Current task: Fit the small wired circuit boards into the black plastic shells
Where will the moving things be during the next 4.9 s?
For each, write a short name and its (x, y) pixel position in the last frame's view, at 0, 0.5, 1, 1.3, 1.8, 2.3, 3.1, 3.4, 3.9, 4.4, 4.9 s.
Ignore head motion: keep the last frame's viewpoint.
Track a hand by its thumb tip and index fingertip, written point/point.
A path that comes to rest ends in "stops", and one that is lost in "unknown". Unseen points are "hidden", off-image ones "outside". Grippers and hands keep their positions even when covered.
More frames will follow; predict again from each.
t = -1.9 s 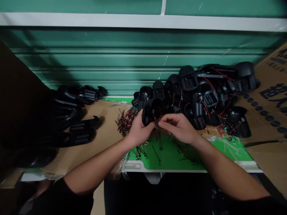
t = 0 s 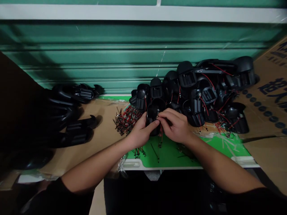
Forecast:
black plastic shell: (155, 113) (154, 113) (153, 113) (154, 113) (153, 113) (152, 114) (151, 114) (151, 112) (149, 112) (148, 116) (150, 114)
small wired circuit board: (158, 117) (157, 117) (156, 118) (156, 118) (155, 119) (153, 119) (153, 118) (154, 114) (153, 113) hidden hidden
left hand: (161, 121)/(158, 116) (158, 119)/(156, 118) (157, 119)/(155, 118) (158, 119)/(155, 117) (158, 119)/(154, 118) (154, 119)/(152, 121) (154, 121)/(152, 122) (156, 117)/(153, 117) (155, 112)/(152, 117) (145, 109)/(146, 109) (149, 112)/(152, 109)
right hand: (161, 119)/(156, 118) (160, 120)/(155, 117) (160, 121)/(155, 117) (160, 121)/(156, 118) (158, 122)/(154, 120) (157, 124)/(152, 122) (157, 124)/(151, 121) (158, 119)/(153, 117) (160, 118)/(157, 115) (158, 133)/(159, 133) (156, 138)/(156, 138)

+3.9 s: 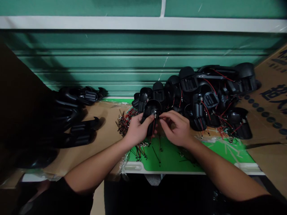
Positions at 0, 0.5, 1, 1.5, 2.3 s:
left hand: (157, 115)/(154, 119) (148, 112)/(148, 111) (151, 115)/(154, 112) stops
right hand: (163, 121)/(159, 118) (161, 136)/(161, 135) (158, 141)/(158, 140) (157, 141)/(157, 140) (159, 137)/(160, 138)

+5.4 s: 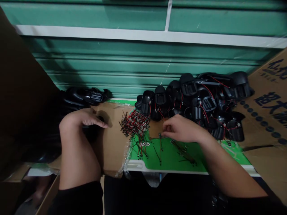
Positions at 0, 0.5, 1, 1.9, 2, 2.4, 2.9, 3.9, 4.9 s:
black plastic shell: (90, 124) (102, 117) (113, 110) (155, 114) (155, 114) (156, 115) (156, 116) (155, 117) (157, 120)
small wired circuit board: (157, 155) (157, 155) (157, 142) (163, 119) (163, 119) (162, 117) (160, 122) (159, 120) (161, 126)
right hand: (163, 135)/(167, 136) (161, 136)/(158, 134) (161, 137)/(161, 137) (164, 119)/(164, 116) (163, 120)/(162, 116) (163, 117)/(162, 115) (162, 118)/(160, 117) (161, 120)/(160, 119) (159, 121)/(159, 118)

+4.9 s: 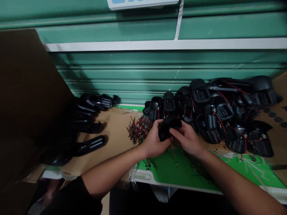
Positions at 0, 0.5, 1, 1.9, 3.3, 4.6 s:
black plastic shell: (168, 128) (162, 122) (160, 119) (167, 125) stops
small wired circuit board: (171, 134) (165, 127) (166, 127) (170, 129) stops
left hand: (174, 141)/(168, 125) (169, 131)/(163, 120) (166, 130)/(161, 120) (176, 134)/(169, 126) (175, 136)/(167, 126) (167, 129)/(166, 125)
right hand: (169, 129)/(168, 126) (170, 127)/(172, 127) (167, 132)/(167, 134) (172, 127)/(170, 129) (172, 130)/(170, 130) (173, 132)/(167, 129)

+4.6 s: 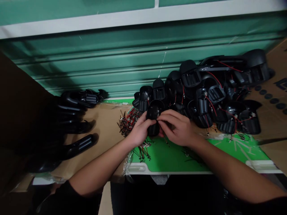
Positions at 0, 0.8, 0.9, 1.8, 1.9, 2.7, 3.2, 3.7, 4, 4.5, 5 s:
black plastic shell: (155, 115) (154, 116) (154, 116) (153, 116) (152, 114) (153, 114) (203, 102) (244, 107) (245, 110) (248, 113) (253, 117)
small wired circuit board: (158, 119) (156, 120) (157, 120) (156, 120) (155, 118) (158, 114) (214, 100) hidden hidden hidden hidden
left hand: (156, 120)/(156, 116) (156, 121)/(155, 117) (157, 121)/(155, 117) (157, 121)/(155, 117) (156, 122)/(153, 115) (157, 115)/(156, 115) (154, 116)/(156, 116) (151, 114)/(151, 118) (150, 114)/(151, 117) (119, 102)/(119, 98) (109, 100)/(103, 96)
right hand: (162, 123)/(156, 120) (160, 125)/(154, 123) (160, 125)/(154, 123) (160, 125)/(153, 121) (162, 123)/(154, 120) (155, 122)/(159, 125) (200, 109)/(206, 102) (241, 111)/(253, 108) (248, 116)/(253, 110) (226, 114)/(228, 113) (175, 116)/(176, 116)

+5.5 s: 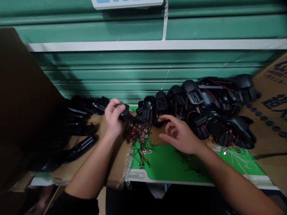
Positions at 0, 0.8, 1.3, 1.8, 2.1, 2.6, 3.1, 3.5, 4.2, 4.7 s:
black plastic shell: (124, 113) (146, 117) (147, 119) (151, 123) (151, 123) (151, 124) (155, 130) (145, 115) (150, 124) (155, 124)
small wired circuit board: (176, 149) (176, 149) (176, 151) (164, 126) (163, 125) (162, 126) (166, 126) (166, 132) (164, 123) (166, 125)
left hand: (124, 105)/(121, 107) (154, 123)/(156, 119) (159, 122)/(157, 125) (161, 125)/(157, 131) (160, 126)/(154, 130) (160, 128)/(155, 132) (156, 135)/(158, 129) (155, 119)/(152, 121) (162, 126)/(159, 127) (166, 132)/(160, 127)
right hand: (160, 136)/(159, 121) (169, 143)/(168, 141) (177, 153)/(177, 151) (164, 129)/(166, 127) (164, 126)/(166, 126) (161, 129)/(164, 129) (161, 128)/(167, 131) (163, 133)/(165, 133) (166, 128)/(162, 121) (166, 126)/(166, 123)

